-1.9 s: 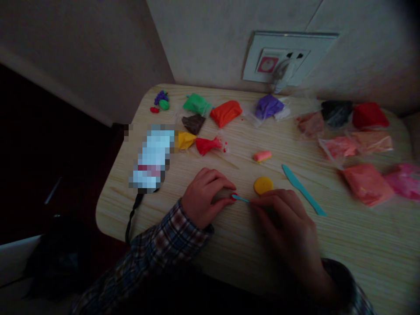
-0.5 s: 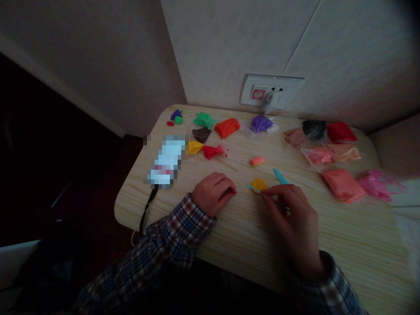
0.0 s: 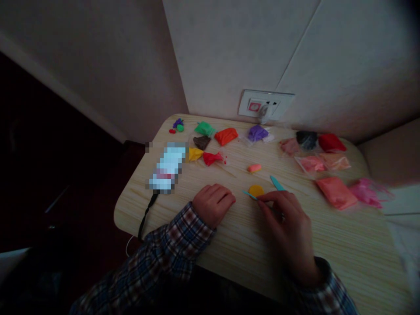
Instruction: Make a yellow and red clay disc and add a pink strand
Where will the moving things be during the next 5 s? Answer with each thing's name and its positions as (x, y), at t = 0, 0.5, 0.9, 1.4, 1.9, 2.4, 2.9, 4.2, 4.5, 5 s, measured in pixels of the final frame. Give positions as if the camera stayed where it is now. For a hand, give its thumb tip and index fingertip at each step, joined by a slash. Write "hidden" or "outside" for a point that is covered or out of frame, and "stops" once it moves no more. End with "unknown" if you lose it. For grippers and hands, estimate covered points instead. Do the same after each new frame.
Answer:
thin teal sculpting stick: (255, 199) (243, 204) (243, 204) (243, 203) (244, 204) (242, 204) (242, 205) (256, 197) (258, 199) (261, 202)
left hand: (236, 200)/(234, 202) (230, 209)/(232, 207) (227, 211)/(233, 200) (226, 209)/(231, 201) (226, 210)/(231, 202) (225, 208)/(230, 201) (225, 209)/(233, 200) (232, 218)/(234, 197) (233, 217)/(235, 200) (232, 221)/(236, 202)
right hand: (262, 203)/(259, 202) (252, 207)/(248, 207) (250, 207)/(247, 208) (251, 208)/(247, 210) (252, 207)/(249, 208) (251, 208)/(247, 211) (249, 208)/(245, 211) (264, 206)/(262, 204) (268, 207)/(264, 205) (267, 208)/(264, 207)

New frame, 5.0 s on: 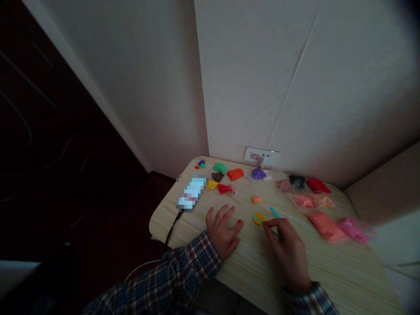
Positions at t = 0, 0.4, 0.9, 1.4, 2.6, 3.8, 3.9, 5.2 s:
left hand: (240, 239)/(243, 223) (242, 241)/(243, 222) (241, 239)/(243, 222) (239, 238)/(244, 221) (239, 236)/(241, 213) (240, 234)/(244, 220) stops

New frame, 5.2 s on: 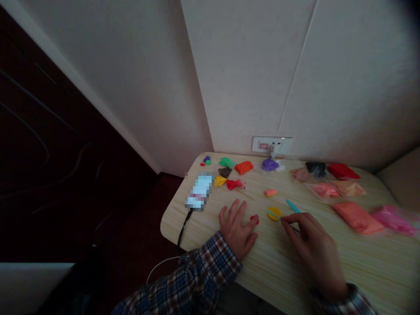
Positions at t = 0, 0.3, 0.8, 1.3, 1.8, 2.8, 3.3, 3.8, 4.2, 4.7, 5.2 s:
small red clay disc: (255, 220) (256, 221) (255, 220) (255, 220) (255, 219) (256, 219) (255, 219) (255, 219) (255, 218) (256, 220) (246, 205)
thin teal sculpting stick: (278, 217) (279, 220) (280, 218) (283, 218) (285, 217) (284, 216) (283, 218) (280, 215) (279, 215) (279, 215) (294, 210)
left hand: (256, 235)/(258, 219) (256, 236)/(258, 216) (256, 234)/(258, 219) (255, 232)/(259, 217) (255, 232)/(258, 219) (252, 232)/(257, 217) (259, 233)/(253, 206) (261, 225)/(251, 211) (258, 222)/(256, 216) (258, 222)/(259, 224) (244, 197)/(240, 200)
right hand: (284, 224)/(282, 223) (284, 223)/(282, 223) (284, 222)/(283, 224) (285, 221)/(283, 223) (284, 221)/(283, 224) (285, 222)/(282, 224) (285, 222)/(283, 224) (283, 222)/(281, 223) (282, 222)/(280, 224) (282, 222)/(280, 225) (298, 221)/(294, 216)

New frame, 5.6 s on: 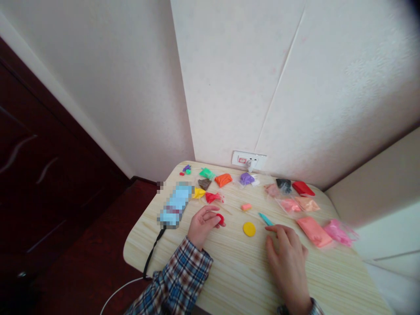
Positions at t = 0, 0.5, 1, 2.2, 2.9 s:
small red clay disc: (220, 220) (225, 226) (225, 230) (244, 240) (243, 240)
left hand: (222, 216)/(219, 210) (230, 227)/(227, 218) (230, 229)/(224, 219) (248, 239)/(242, 237) (247, 239)/(243, 238)
right hand: (270, 238)/(267, 230) (266, 238)/(260, 231) (267, 237)/(261, 235) (247, 244)/(245, 246) (245, 245)/(243, 249)

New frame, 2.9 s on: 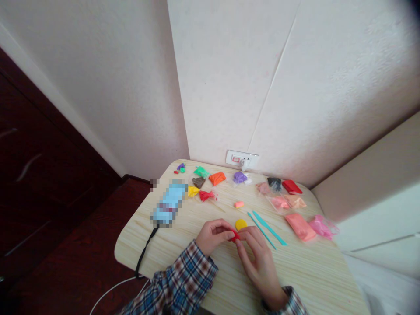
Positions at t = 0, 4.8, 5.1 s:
small red clay disc: (235, 236) (227, 218) (237, 201)
left hand: (238, 235)/(234, 234) (231, 215)/(227, 219) (237, 199)/(234, 201)
right hand: (237, 241)/(235, 244) (254, 204)/(251, 194) (249, 202)/(243, 200)

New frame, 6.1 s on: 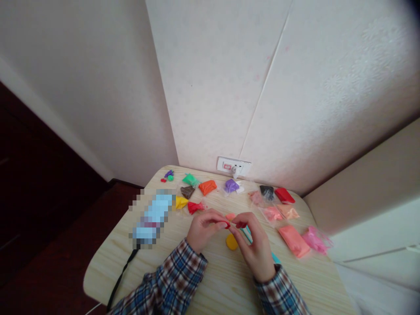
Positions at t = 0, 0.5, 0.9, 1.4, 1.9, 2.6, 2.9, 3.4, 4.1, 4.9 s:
small red clay disc: (226, 225) (226, 224) (226, 225) (223, 223) (226, 223) (225, 226) (226, 226) (226, 223) (236, 233) (234, 242)
left hand: (230, 223)/(228, 225) (228, 222)/(227, 223) (228, 222)/(227, 224) (225, 219)/(224, 219) (232, 229)/(227, 222) (230, 222)/(225, 224) (230, 222)/(225, 223) (231, 228)/(228, 221) (232, 235)/(233, 220) (223, 236)/(227, 236)
right hand: (232, 227)/(232, 224) (231, 230)/(227, 229) (231, 230)/(227, 230) (233, 229)/(228, 226) (233, 225)/(228, 224) (234, 226)/(227, 224) (234, 224)/(228, 223) (230, 225)/(228, 226) (237, 229)/(238, 232) (235, 238)/(235, 241)

